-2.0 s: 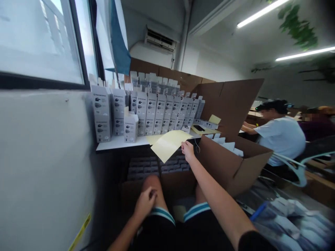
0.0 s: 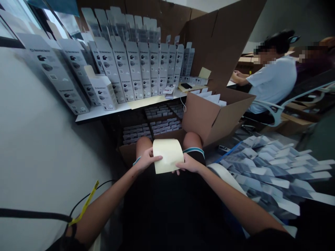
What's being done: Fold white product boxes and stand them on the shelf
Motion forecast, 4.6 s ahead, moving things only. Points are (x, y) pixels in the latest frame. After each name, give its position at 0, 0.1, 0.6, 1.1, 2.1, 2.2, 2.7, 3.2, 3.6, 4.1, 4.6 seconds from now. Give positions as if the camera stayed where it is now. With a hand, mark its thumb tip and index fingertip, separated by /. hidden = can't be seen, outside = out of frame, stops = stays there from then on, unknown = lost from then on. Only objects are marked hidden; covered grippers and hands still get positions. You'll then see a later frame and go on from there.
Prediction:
pale yellow sticker sheet: (168, 153) (169, 154) (168, 151) (170, 151) (176, 155) (176, 155) (177, 156) (181, 153) (181, 154) (177, 155) (177, 154)
left hand: (163, 157)/(163, 149) (164, 156)/(164, 151) (162, 151)/(161, 147) (165, 156)/(166, 152) (169, 158)/(168, 165) (169, 158)/(168, 166) (166, 157)/(162, 157) (170, 161)/(171, 166) (169, 162)/(170, 169) (167, 164)/(167, 167) (167, 164)/(168, 167)
right hand: (174, 165)/(171, 166) (174, 164)/(171, 166) (175, 164)/(173, 166) (176, 159)/(172, 158) (172, 162)/(173, 169) (171, 162)/(172, 168) (170, 161)/(171, 171) (170, 159)/(169, 169) (169, 161)/(170, 170) (168, 162)/(166, 165) (169, 163)/(165, 159)

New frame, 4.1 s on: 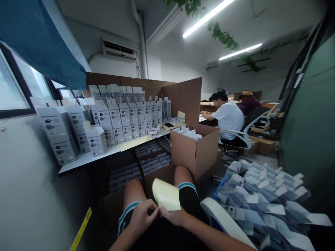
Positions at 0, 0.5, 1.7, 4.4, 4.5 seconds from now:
pale yellow sticker sheet: (166, 194) (166, 193) hidden (140, 137) (140, 137)
left hand: (158, 208)/(158, 212) (157, 208)/(159, 212) (148, 194)/(149, 199) unknown
right hand: (159, 206)/(157, 211) (159, 207)/(156, 203) unknown

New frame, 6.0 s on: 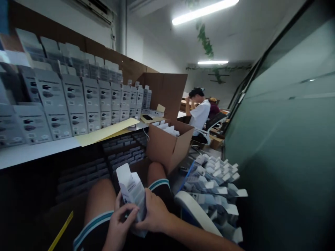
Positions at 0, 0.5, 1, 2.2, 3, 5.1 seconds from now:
white product box with open flaps: (134, 199) (139, 208) (137, 208) (140, 208) (136, 198) (132, 198)
left hand: (137, 207)/(137, 212) (131, 204)/(129, 204) (130, 202)/(129, 203) (140, 215)/(137, 195) (141, 220)/(136, 197) unknown
right hand: (131, 230)/(139, 194) (137, 209)/(141, 193) (135, 208)/(136, 201) (144, 198)/(145, 198) (152, 189)/(154, 193) (144, 211)/(139, 208)

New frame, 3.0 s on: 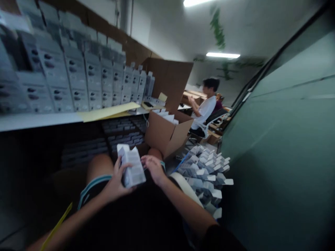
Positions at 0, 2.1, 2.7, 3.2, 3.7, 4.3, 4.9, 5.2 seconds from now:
white product box with open flaps: (132, 167) (130, 164) (133, 169) (132, 174) (128, 177) stops
right hand: (147, 163)/(148, 166) (138, 178)/(134, 175) (140, 197)/(137, 154) (136, 205)/(139, 163) (136, 209)/(135, 164) stops

